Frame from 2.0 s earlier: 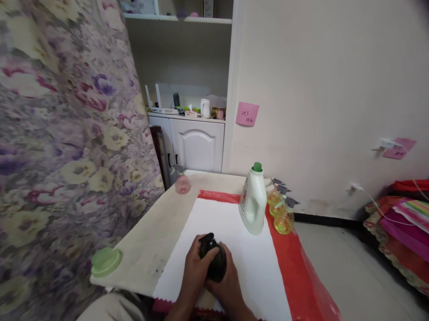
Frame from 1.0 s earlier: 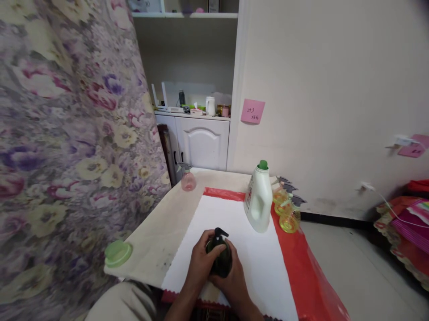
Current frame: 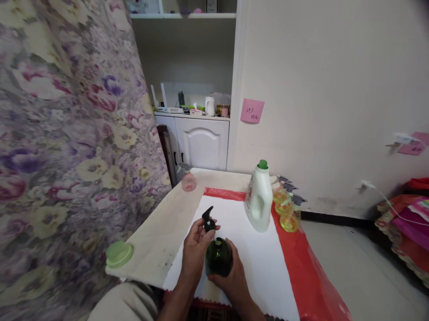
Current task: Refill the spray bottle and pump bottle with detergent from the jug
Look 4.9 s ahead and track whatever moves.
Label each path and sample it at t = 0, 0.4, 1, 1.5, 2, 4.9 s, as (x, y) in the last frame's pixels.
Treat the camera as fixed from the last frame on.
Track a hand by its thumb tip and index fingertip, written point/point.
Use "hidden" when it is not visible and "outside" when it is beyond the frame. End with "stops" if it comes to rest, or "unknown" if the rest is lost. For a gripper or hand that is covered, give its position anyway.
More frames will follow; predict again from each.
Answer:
black pump head with tube: (210, 224) (208, 224) (215, 224) (193, 218) (193, 221) (192, 217)
left hand: (214, 229)/(210, 221) (212, 230)/(209, 219) (218, 230)/(216, 218) (193, 222)/(197, 214) (191, 227)/(197, 217) (219, 265)/(216, 235)
right hand: (215, 278)/(227, 240) (214, 277)/(227, 240) (213, 277)/(227, 242) (214, 275)/(228, 242) (217, 279)/(229, 242) (227, 261)/(232, 241)

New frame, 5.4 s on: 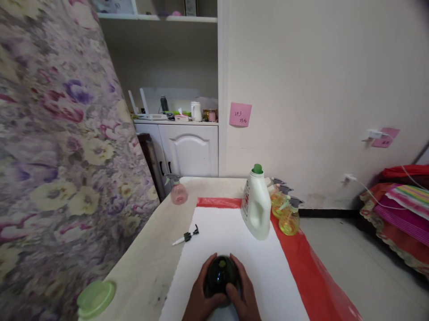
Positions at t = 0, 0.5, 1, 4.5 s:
dark green round bottle: (221, 277) (221, 277) (224, 255) (225, 252)
left hand: (224, 295)/(215, 256) (224, 296)/(215, 256) (227, 264)/(215, 238) (229, 257)/(218, 235)
right hand: (231, 284)/(234, 258) (231, 286)/(233, 258) (240, 279)/(244, 254) (216, 283)/(213, 265)

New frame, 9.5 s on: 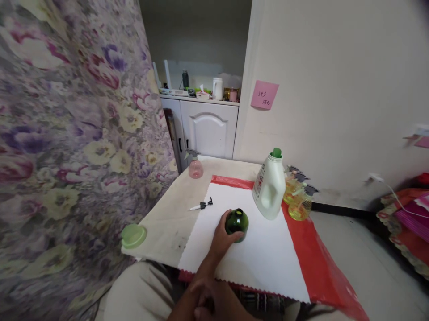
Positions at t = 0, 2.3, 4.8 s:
right hand: (205, 316)/(195, 289) outside/(199, 306) (246, 266)/(245, 262)

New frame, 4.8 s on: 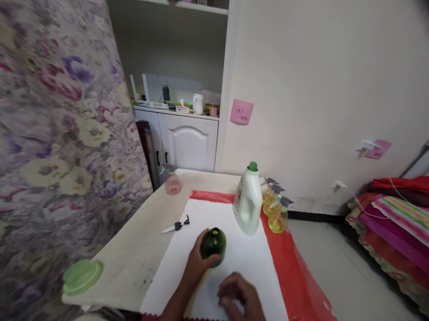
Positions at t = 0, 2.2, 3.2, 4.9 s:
dark green round bottle: (213, 246) (213, 246) (215, 249) (194, 246)
pale green detergent jug: (248, 200) hidden (260, 249) (252, 241)
left hand: (218, 254)/(208, 230) (217, 257)/(205, 229) (217, 238)/(218, 228) (198, 234)/(203, 228)

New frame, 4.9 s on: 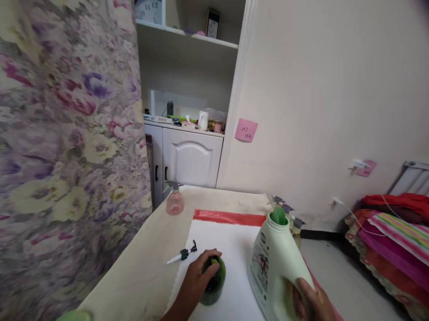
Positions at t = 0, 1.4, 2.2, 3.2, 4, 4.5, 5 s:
dark green round bottle: (212, 280) (209, 288) (209, 287) stops
pale green detergent jug: (279, 271) (261, 268) (261, 267) (263, 265) stops
right hand: (297, 277)/(303, 314) (271, 281)/(278, 278) (271, 279)/(283, 281) (274, 277)/(286, 276) stops

